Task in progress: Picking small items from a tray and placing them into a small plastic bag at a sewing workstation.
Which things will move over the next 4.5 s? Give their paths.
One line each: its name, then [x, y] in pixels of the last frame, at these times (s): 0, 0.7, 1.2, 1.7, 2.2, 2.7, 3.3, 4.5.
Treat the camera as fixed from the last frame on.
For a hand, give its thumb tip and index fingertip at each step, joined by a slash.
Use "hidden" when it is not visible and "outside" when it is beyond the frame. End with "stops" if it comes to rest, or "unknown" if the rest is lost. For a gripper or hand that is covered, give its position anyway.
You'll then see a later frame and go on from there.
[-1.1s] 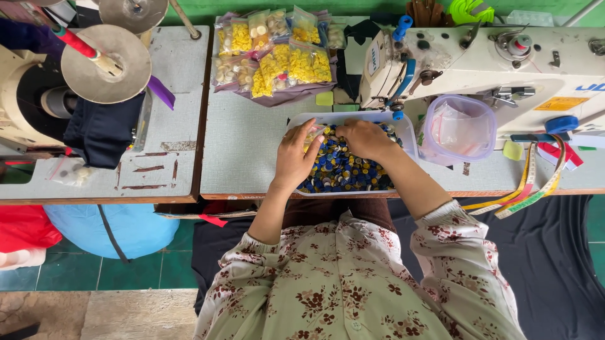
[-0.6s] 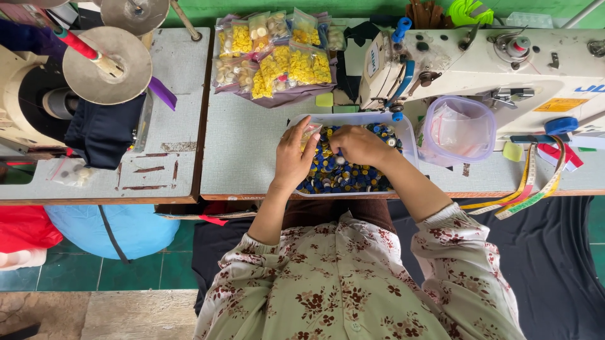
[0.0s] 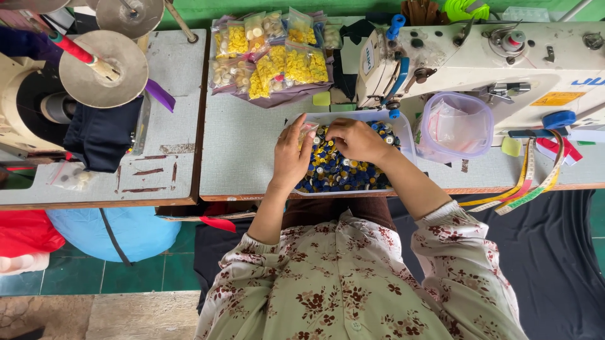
small clear zip bag of yellow buttons: [307, 135] [309, 135] [310, 136] [306, 133] [311, 135] [316, 141] [329, 139] [322, 138]
left hand: [312, 133]/[306, 115] [314, 134]/[308, 115] [323, 140]/[309, 117] [309, 133]/[296, 108] [308, 137]/[293, 108] [309, 138]/[300, 109] [329, 143]/[310, 108] [319, 128]/[319, 132]
right hand: [334, 136]/[325, 141] [321, 150]/[317, 148] [319, 126]/[315, 125] [332, 142]/[330, 142] [321, 125]/[321, 124] [319, 147]/[314, 140] [332, 140]/[331, 129] [325, 134]/[324, 113]

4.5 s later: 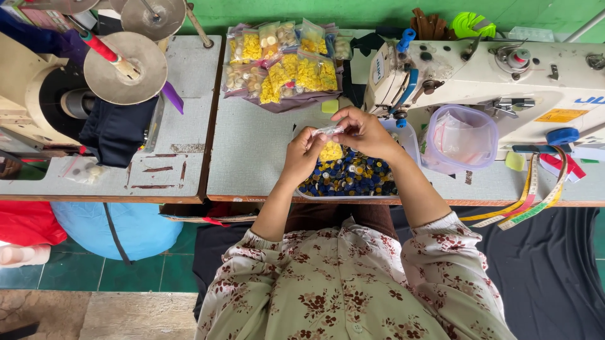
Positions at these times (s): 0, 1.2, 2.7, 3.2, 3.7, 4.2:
small clear zip bag of yellow buttons: [329, 144] [322, 141] [327, 143] [325, 120] [342, 120] [316, 82]
left hand: [327, 135]/[327, 138] [316, 135]/[314, 140] [318, 133]/[325, 137] [332, 138]/[314, 116] [316, 126]/[294, 107] [300, 126]/[291, 110]
right hand: [332, 140]/[332, 120] [328, 144]/[336, 125] [332, 128]/[337, 138] [334, 123]/[335, 133] [341, 131]/[345, 114] [320, 92]/[317, 85]

